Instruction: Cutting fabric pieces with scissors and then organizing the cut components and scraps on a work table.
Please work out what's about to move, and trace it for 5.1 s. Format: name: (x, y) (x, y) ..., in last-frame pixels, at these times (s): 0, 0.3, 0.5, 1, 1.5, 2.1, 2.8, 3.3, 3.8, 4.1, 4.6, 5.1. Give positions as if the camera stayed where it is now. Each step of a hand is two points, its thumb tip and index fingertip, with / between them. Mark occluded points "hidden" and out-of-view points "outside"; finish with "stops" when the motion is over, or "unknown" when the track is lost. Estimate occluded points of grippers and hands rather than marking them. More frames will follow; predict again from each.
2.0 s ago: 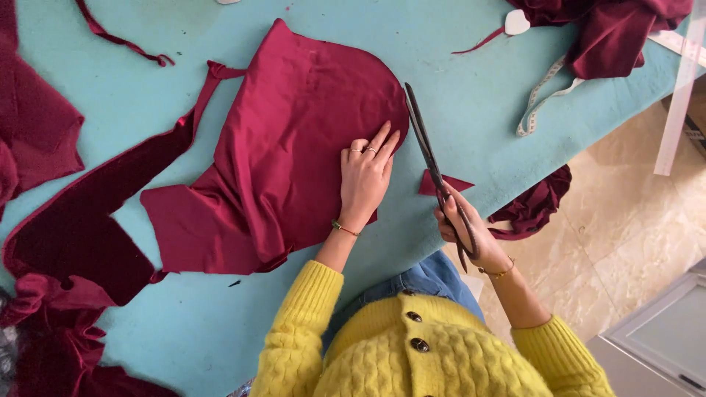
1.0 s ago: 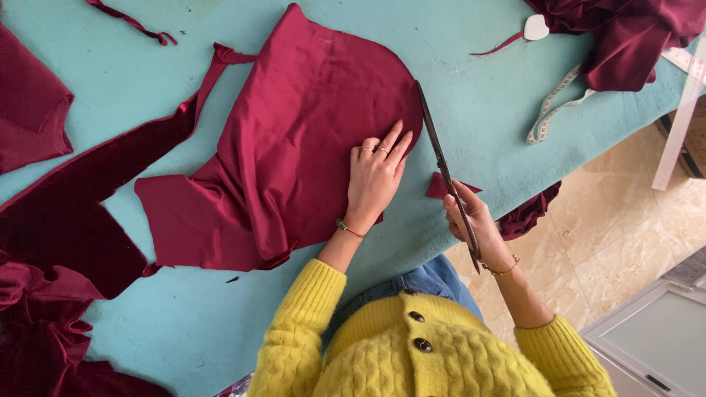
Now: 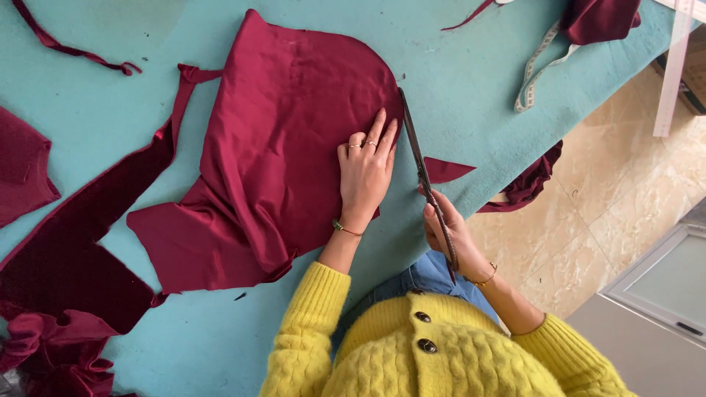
large tailor's scissors: (426, 185) (461, 169) (504, 116) (399, 276) stops
burgundy sleeve piece with rounded end: (287, 154) (286, 156) (282, 160) (302, 170) (386, 140) (392, 153) (359, 187) stops
long velvet offcut with thin tail: (83, 226) (83, 226) (83, 226) (83, 226) (83, 226) (83, 226) (103, 248) (114, 227) stops
V-shaped velvet offcut: (55, 353) (55, 353) (55, 353) (55, 353) (55, 353) (55, 353) (55, 353) outside (282, 272) (255, 158) (208, 189) (182, 198)
left hand: (389, 145)/(395, 121) (386, 149)/(389, 125) (383, 149)/(387, 129) (422, 157)/(421, 152) (325, 221)/(321, 209) (252, 280)/(236, 270) (196, 253)/(199, 246) outside (243, 305)/(221, 294) (223, 298)/(223, 293) (115, 325)/(112, 321) (21, 390)/(11, 393)
right hand: (426, 205)/(418, 187) (452, 185)/(462, 152) (488, 134)/(511, 94) (435, 156)/(432, 129) (569, 42)/(554, 45) outside (427, 160)/(416, 134) (321, 308)/(286, 286) (249, 256)/(241, 259) (294, 70)/(297, 68) (327, 103)/(318, 83) (324, 64)/(306, 62)

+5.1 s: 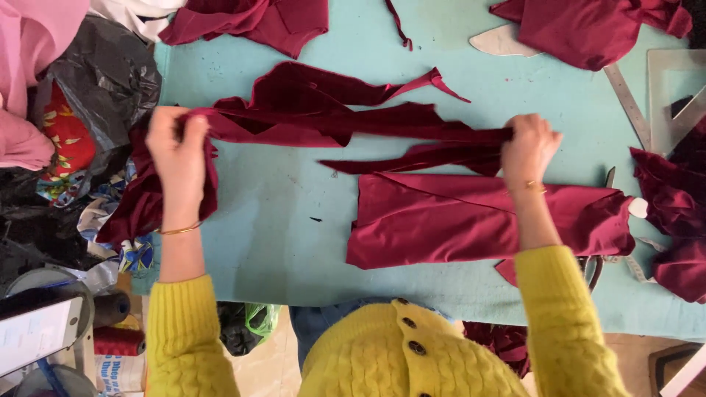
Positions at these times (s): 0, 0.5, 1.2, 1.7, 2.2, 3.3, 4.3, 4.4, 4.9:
burgundy sleeve piece with rounded end: (474, 221) (474, 221) (474, 221) (474, 221) (480, 229) (574, 61) (565, 105) stops
long velvet offcut with thin tail: (298, 90) (298, 90) (298, 90) (298, 90) (296, 87) (206, 53) stops
V-shaped velvet offcut: (364, 124) (366, 118) (370, 139) (395, 180) (388, 178) (384, 186) (323, 6) (435, 46) (393, 172)
left hand: (202, 121)/(199, 116) (67, 191)/(71, 195) (284, 205)/(272, 193) (295, 176)/(286, 160) (263, 93)/(259, 84) (300, 163)/(293, 163) (245, 8)/(248, 6) (256, 56)/(261, 51) (292, 220)/(292, 221)
right hand: (514, 139)/(509, 128) (614, 108)/(607, 65) (594, 195)/(576, 181) (542, 183)/(543, 165) (444, 269)/(424, 230) (696, 77)/(700, 86) unknown

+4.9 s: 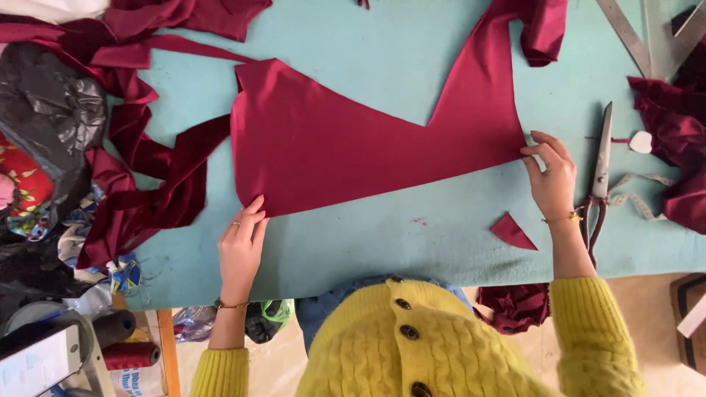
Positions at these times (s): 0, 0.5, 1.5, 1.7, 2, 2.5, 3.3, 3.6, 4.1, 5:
long velvet offcut with thin tail: (127, 53) (127, 53) (127, 53) (127, 53) (127, 53) (132, 124) (353, 163) (469, 155) (411, 149) hidden
V-shaped velvet offcut: (364, 149) (365, 155) (384, 157) (449, 148) (486, 185) (478, 181) (464, 175) (496, 170) (486, 159) hidden
left hand: (265, 217)/(264, 218) (253, 237)/(255, 229) (306, 182)/(294, 184) (433, 210)/(432, 195) (477, 239)/(478, 226) (199, 186)/(155, 173) (485, 247)/(467, 230) (337, 171)/(308, 144) (339, 168)/(339, 167) unknown
right hand: (525, 156)/(523, 152) (545, 194)/(543, 180) (550, 235)/(558, 223) (535, 234)/(562, 215) (500, 219)/(497, 203) unknown

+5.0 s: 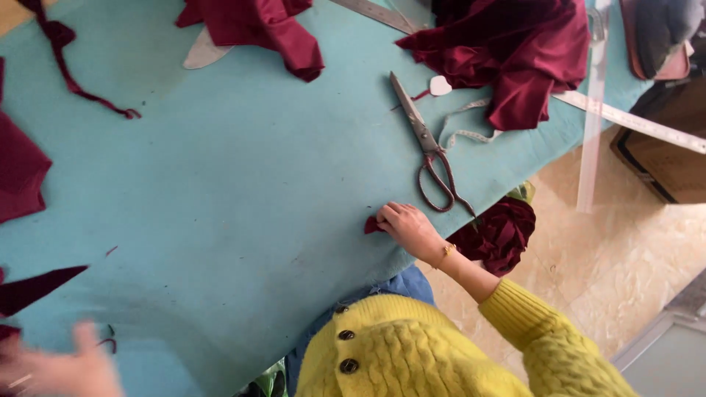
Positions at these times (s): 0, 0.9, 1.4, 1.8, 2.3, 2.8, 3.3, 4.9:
small triangular fabric scrap: (374, 225) (564, 124) stops
large burgundy velvet cloth: (513, 55) (513, 55) (513, 55) (517, 24) (536, 13) (512, 21) (481, 17) (236, 157)
right hand: (379, 222)/(385, 224) (531, 77)/(543, 52) (522, 70)/(530, 49) (525, 38)/(539, 7) outside (369, 178)/(350, 156) (469, 29)/outside (451, 58)/(442, 23)

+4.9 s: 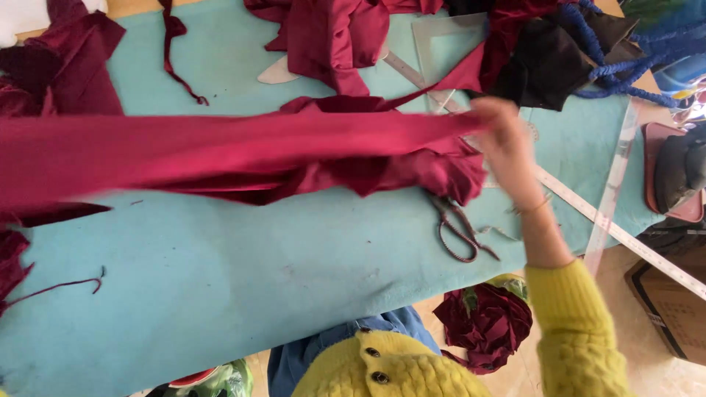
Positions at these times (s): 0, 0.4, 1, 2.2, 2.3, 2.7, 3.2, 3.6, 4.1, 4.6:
large tailor's scissors: (455, 221) (449, 212) (535, 174) (479, 159) stops
large burgundy velvet cloth: (276, 154) (208, 182) (201, 174) (182, 170) (174, 180) (208, 194) (231, 234) (270, 217) (219, 74) (243, 172)
white measuring tape: (502, 229) (502, 229) (539, 152) (469, 117) stops
right hand: (476, 135)/(475, 105) (433, 212)/(459, 187) (526, 172)/(542, 174) (363, 167)/(365, 140) (392, 145)/(392, 136) (454, 139)/(462, 122) (377, 218)/(352, 200) (519, 143)/(506, 135) (526, 18)/outside (504, 170)/(488, 143)

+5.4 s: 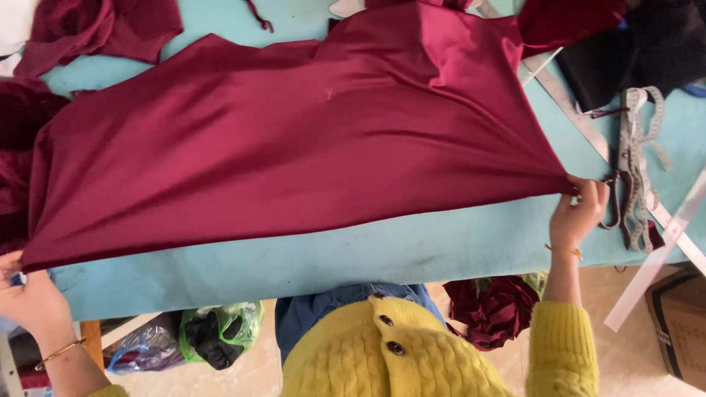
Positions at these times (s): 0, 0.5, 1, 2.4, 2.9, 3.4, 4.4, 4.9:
large burgundy velvet cloth: (309, 143) (310, 173) (319, 257) (330, 181) (309, 196) (315, 205) (322, 194) (300, 208)
left hand: (31, 253)/(28, 252) (51, 323)/(42, 306) (46, 303)/(23, 287) (122, 123)/(124, 94) (86, 139)/(57, 99) (203, 161)/(189, 154) (191, 96)/(192, 106) (138, 40)/(141, 48)
right hand: (573, 196)/(569, 177) (577, 228)/(567, 210) (633, 235)/(634, 215) outside (694, 134)/(678, 137) (561, 137)/(559, 118) (472, 151)/(488, 150) (433, 172)/(456, 172)

